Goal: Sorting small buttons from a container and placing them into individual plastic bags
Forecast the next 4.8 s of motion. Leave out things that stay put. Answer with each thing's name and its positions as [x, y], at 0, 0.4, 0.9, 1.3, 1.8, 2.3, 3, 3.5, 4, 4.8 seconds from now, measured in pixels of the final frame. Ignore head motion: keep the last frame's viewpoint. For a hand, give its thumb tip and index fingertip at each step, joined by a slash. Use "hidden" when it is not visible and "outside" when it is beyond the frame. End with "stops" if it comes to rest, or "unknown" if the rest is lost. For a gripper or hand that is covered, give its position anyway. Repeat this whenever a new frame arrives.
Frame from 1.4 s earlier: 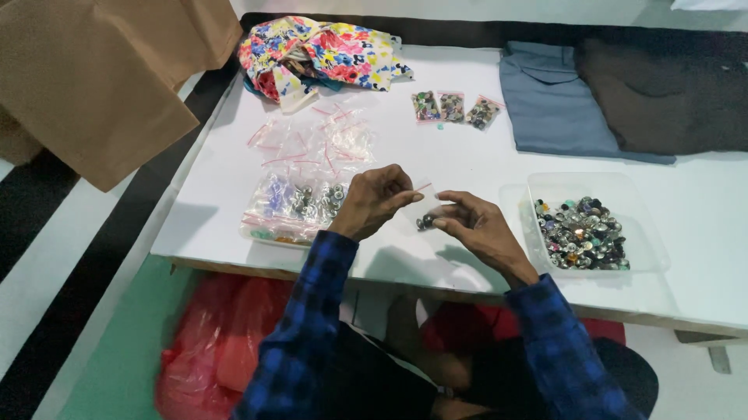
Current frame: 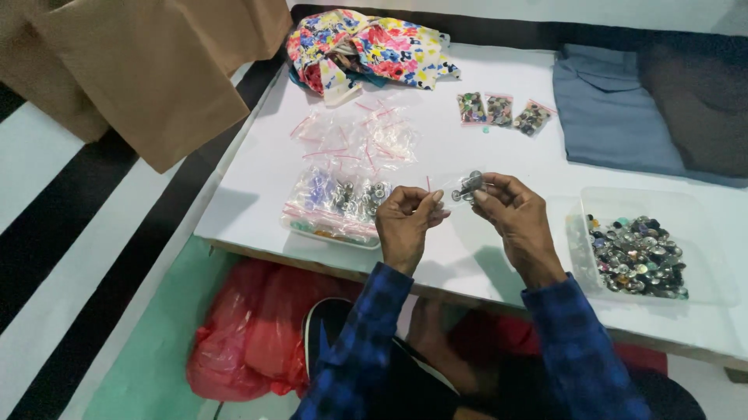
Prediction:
small clear zip bag of dark buttons: [457, 189] [433, 187] [381, 187] [323, 187] [310, 189] [312, 194] [310, 195] [311, 193] stops
left hand: [440, 189]/[431, 194] [411, 199]/[409, 201] [369, 211]/[353, 207] [313, 210]/[295, 205] [313, 208]/[286, 198] [321, 216]/[301, 199] [314, 223]/[299, 199] [313, 223]/[299, 199] [317, 218]/[295, 194] [573, 220]/[574, 212]
right hand: [475, 193]/[480, 176] [455, 178]/[460, 170] [395, 169]/[395, 161] [336, 167]/[332, 159] [313, 174]/[309, 160] [312, 202]/[310, 178] [319, 197]/[312, 178] [318, 198]/[311, 181] [322, 189]/[316, 166] [618, 187]/[614, 189]

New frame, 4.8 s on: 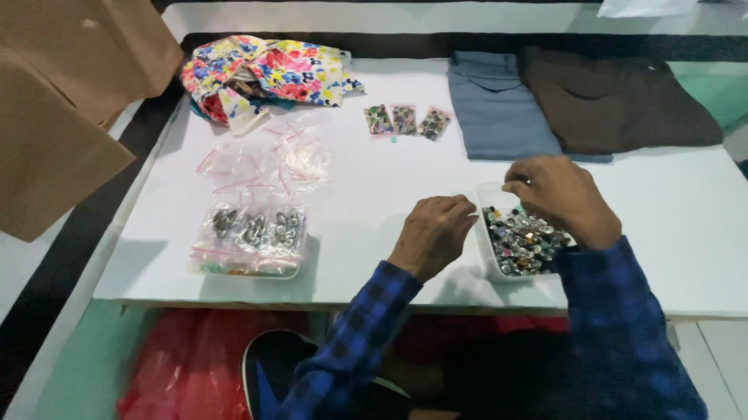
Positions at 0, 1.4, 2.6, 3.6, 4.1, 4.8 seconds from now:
left hand: [477, 219]/[476, 211] [505, 229]/[513, 230] [522, 235]/[527, 228] [519, 226]/[527, 229] [523, 215]/[525, 207] [513, 220]/[523, 206]
right hand: [506, 184]/[505, 185] [541, 218]/[543, 205] [535, 233]/[534, 228] [535, 227]/[533, 223] [534, 220]/[532, 212] [538, 216]/[535, 211]

